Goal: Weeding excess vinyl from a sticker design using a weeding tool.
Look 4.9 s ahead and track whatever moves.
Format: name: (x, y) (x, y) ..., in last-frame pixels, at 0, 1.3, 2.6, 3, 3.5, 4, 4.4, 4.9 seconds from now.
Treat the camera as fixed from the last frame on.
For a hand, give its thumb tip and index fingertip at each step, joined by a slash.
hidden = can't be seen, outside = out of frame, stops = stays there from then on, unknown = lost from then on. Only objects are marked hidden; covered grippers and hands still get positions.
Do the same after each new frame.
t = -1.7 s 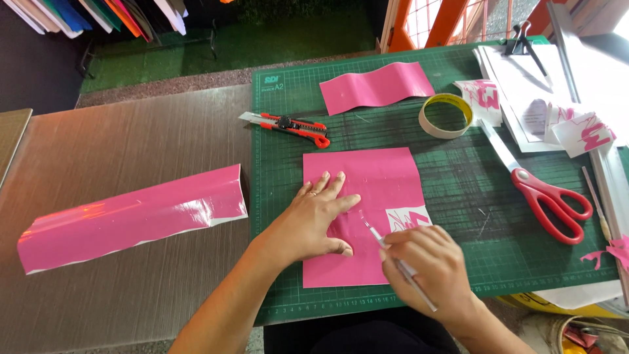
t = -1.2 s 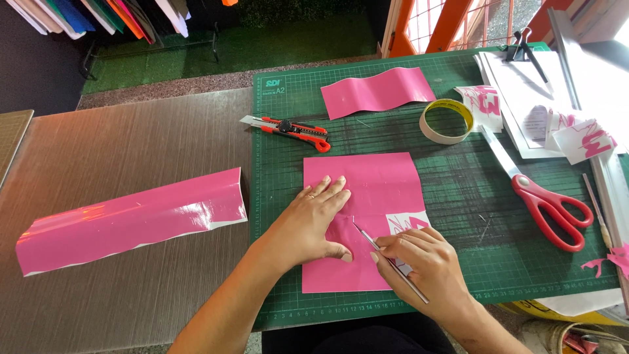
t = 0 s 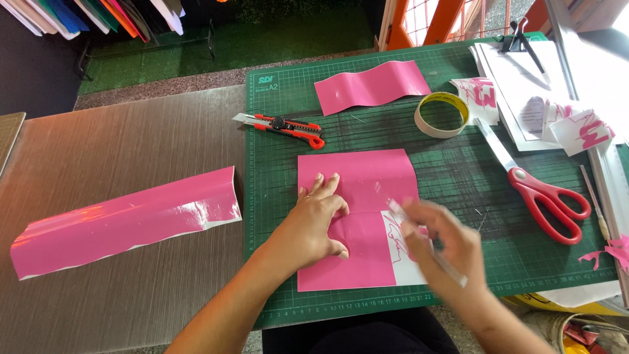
metal weeding tool: (425, 242) (427, 248) (432, 201) (430, 195) (428, 193) (453, 188) (414, 212) (414, 216)
left hand: (346, 260)/(342, 223) (346, 261)/(358, 205) (347, 255)/(365, 227) (336, 264)/(364, 225) (352, 258)/(366, 232) (370, 267)/(375, 251) (356, 257)/(366, 241) (362, 257)/(370, 247)
right hand: (406, 228)/(399, 217) (408, 240)/(406, 247) (408, 204)/(406, 214) (410, 197)/(413, 210) (409, 195)/(414, 207) (430, 183)/(411, 191) (401, 220)/(395, 204) (400, 219)/(382, 189)

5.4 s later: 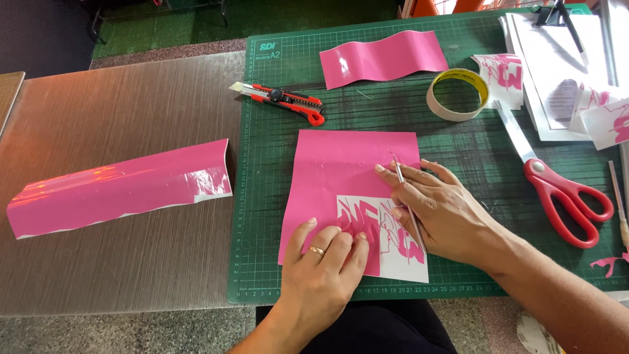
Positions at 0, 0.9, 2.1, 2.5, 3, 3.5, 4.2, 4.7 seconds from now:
metal weeding tool: (409, 205) (409, 202) (406, 193) (406, 193) (442, 183) (405, 172) (403, 171) (395, 166)
left hand: (355, 240)/(362, 239) (348, 263)/(361, 254) (344, 272)/(358, 265) (342, 276)/(353, 271) (340, 275)/(354, 276) (337, 276)/(356, 279) (339, 268)/(349, 275) (358, 289)/(335, 284)
right hand: (395, 208)/(380, 177) (394, 210)/(379, 173) (393, 205)/(381, 168) (392, 206)/(380, 167) (414, 182)/(392, 151) (381, 180)/(380, 196) (377, 183)/(382, 188) (379, 172)/(388, 202)

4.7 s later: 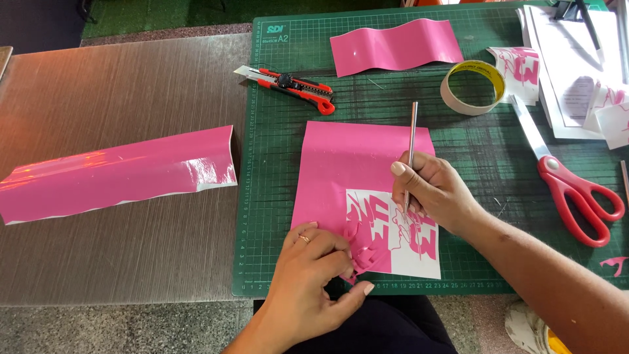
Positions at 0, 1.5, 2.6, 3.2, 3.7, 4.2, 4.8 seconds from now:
metal weeding tool: (410, 159) (400, 170) (397, 168) (396, 169) (400, 185) (406, 188) (411, 184)
left hand: (370, 285)/(346, 279) (337, 287)/(354, 286) (330, 277)/(373, 278) (343, 274)/(365, 276) (333, 272)/(363, 276) (328, 273)/(361, 277) (328, 275)/(359, 277)
right hand: (393, 165)/(400, 196) (380, 174)/(394, 200) (378, 176)/(393, 198) (377, 178)/(393, 197) (362, 205)/(389, 211) (367, 204)/(394, 212) (369, 200)/(393, 206)

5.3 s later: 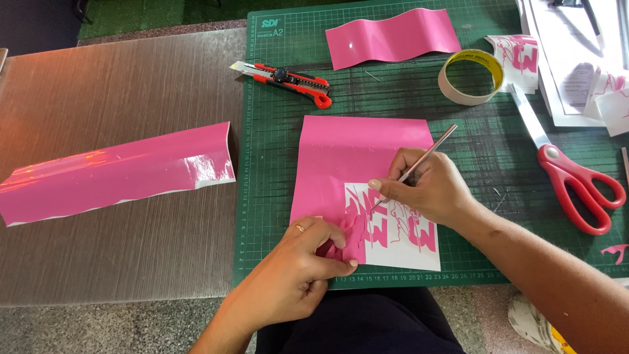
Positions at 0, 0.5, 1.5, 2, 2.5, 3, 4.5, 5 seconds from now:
metal weeding tool: (415, 166) (412, 166) (417, 162) (410, 168) (415, 176) (429, 166) (430, 255) (427, 263)
right hand: (372, 184)/(395, 190) (370, 182)/(395, 188) (375, 177)/(399, 185) (369, 184)/(393, 190) (371, 203)/(396, 206) (395, 170)/(380, 173) (388, 242)/(408, 247) (386, 246)/(408, 256)

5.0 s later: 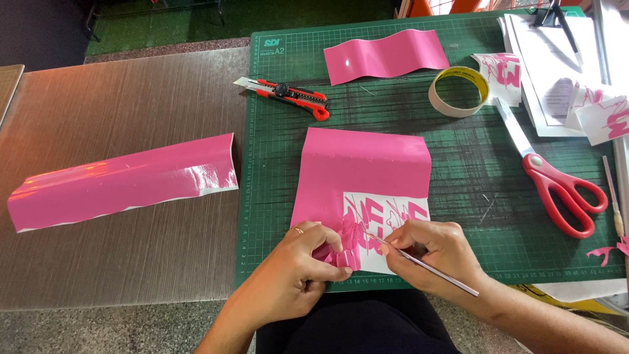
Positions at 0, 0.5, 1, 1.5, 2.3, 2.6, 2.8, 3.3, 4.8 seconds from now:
metal weeding tool: (421, 264) (424, 269) (428, 273) (429, 259) (434, 266) (425, 255) (423, 256) (420, 258) (425, 267)

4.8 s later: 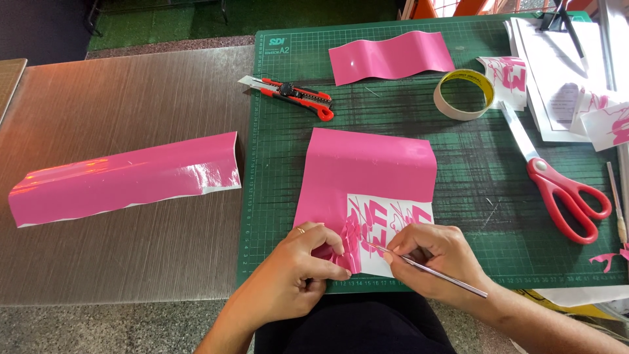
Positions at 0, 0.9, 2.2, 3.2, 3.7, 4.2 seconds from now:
left hand: (318, 274)/(348, 281) (319, 274)/(356, 280) (317, 266)/(349, 257) (319, 264)/(335, 265) (316, 263)/(326, 263) (316, 264)/(320, 264)

